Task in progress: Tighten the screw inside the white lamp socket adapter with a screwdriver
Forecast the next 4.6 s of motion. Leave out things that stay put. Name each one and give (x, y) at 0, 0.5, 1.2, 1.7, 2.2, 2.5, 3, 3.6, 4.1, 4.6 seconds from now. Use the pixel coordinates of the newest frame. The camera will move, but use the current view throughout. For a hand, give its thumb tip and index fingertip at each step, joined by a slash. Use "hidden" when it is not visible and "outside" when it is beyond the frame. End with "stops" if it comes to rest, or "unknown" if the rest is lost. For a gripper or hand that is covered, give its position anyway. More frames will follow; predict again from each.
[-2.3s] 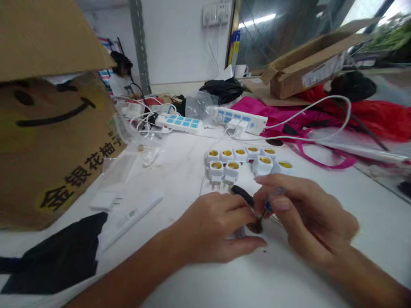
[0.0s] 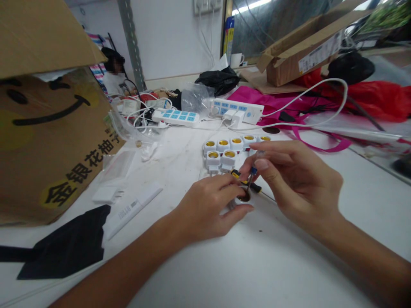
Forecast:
white lamp socket adapter: (241, 198) (242, 198) (242, 200) (242, 200) (242, 200) (242, 200) (242, 200) (242, 200) (248, 209) (250, 214)
small clear and blue screwdriver: (253, 171) (254, 171) (253, 173) (252, 173) (254, 174) (253, 173) (253, 174) (256, 173) (260, 179) (264, 184)
left hand: (255, 209)/(246, 198) (256, 210)/(248, 198) (257, 212)/(247, 200) (258, 212)/(249, 199) (257, 212)/(248, 199) (257, 212)/(248, 199) (256, 212)/(248, 199) (256, 212)/(249, 199) (264, 230)/(254, 202) (261, 237)/(260, 212)
right hand: (254, 165)/(251, 148) (252, 162)/(253, 148) (248, 164)/(251, 150) (246, 167)/(254, 151) (254, 165)/(248, 151) (249, 163)/(248, 147) (245, 166)/(252, 150) (246, 166)/(258, 152) (251, 170)/(265, 157) (249, 178)/(265, 167)

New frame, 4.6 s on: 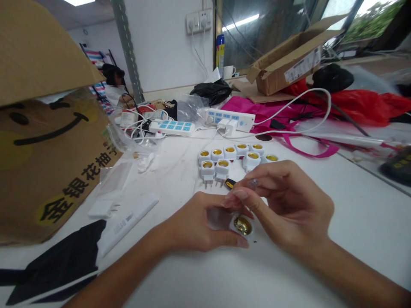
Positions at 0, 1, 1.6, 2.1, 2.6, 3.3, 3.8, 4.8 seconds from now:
white lamp socket adapter: (242, 225) (238, 235) (238, 234) (237, 226) (235, 215) (235, 216) (235, 217) (235, 220)
small clear and blue screwdriver: (248, 197) (249, 202) (247, 202) (245, 202) (240, 194) (235, 194) (237, 194) (238, 197)
left hand: (253, 248)/(251, 222) (245, 273)/(251, 230) (242, 274)/(246, 236) (247, 257)/(227, 222) (250, 238)/(229, 212) (254, 238)/(236, 215) (253, 241)/(226, 215) (249, 247)/(224, 218)
right hand: (236, 190)/(249, 180) (243, 189)/(256, 182) (241, 194)/(248, 187) (246, 194)/(230, 179) (237, 187)/(230, 170) (231, 192)/(221, 174) (234, 188)/(229, 169) (236, 192)/(229, 175)

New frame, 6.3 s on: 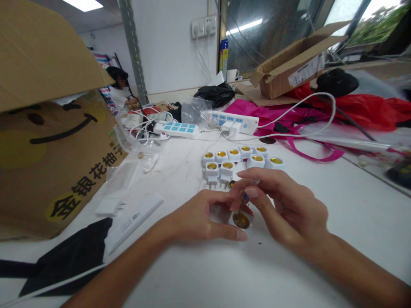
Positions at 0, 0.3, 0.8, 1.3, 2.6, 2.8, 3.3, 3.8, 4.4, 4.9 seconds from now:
white lamp socket adapter: (240, 220) (241, 219) (239, 213) (239, 213) (239, 213) (239, 211) stops
small clear and blue screwdriver: (246, 196) (245, 195) (245, 189) (245, 189) (245, 188) (246, 188) (246, 186) (245, 187) (246, 188) (248, 183)
left hand: (255, 246)/(231, 218) (257, 244)/(237, 219) (258, 235)/(249, 209) (257, 235)/(250, 209) (257, 234)/(249, 208) (256, 231)/(246, 205) (251, 223)/(246, 200) stops
right hand: (246, 192)/(237, 175) (243, 190)/(236, 178) (249, 183)/(238, 170) (246, 181)/(240, 171) (244, 181)/(242, 171) (247, 181)/(242, 168) (246, 180)/(244, 161) (243, 180)/(243, 167) (243, 179)/(245, 169) (247, 174)/(249, 162)

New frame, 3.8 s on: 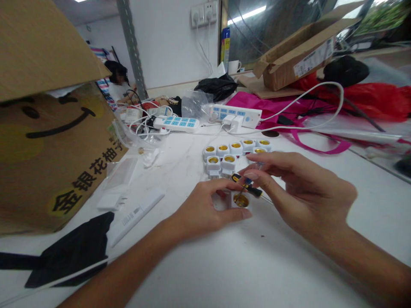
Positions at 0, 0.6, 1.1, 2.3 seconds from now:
white lamp socket adapter: (240, 201) (240, 202) (241, 201) (218, 168)
small clear and blue screwdriver: (249, 180) (249, 180) (251, 176) (273, 178)
left hand: (254, 216)/(249, 193) (255, 216)/(250, 193) (255, 215)/(249, 193) (226, 172)/(220, 156)
right hand: (246, 173)/(247, 159) (246, 172)/(249, 161) (250, 167)/(252, 153) (248, 168)/(253, 179)

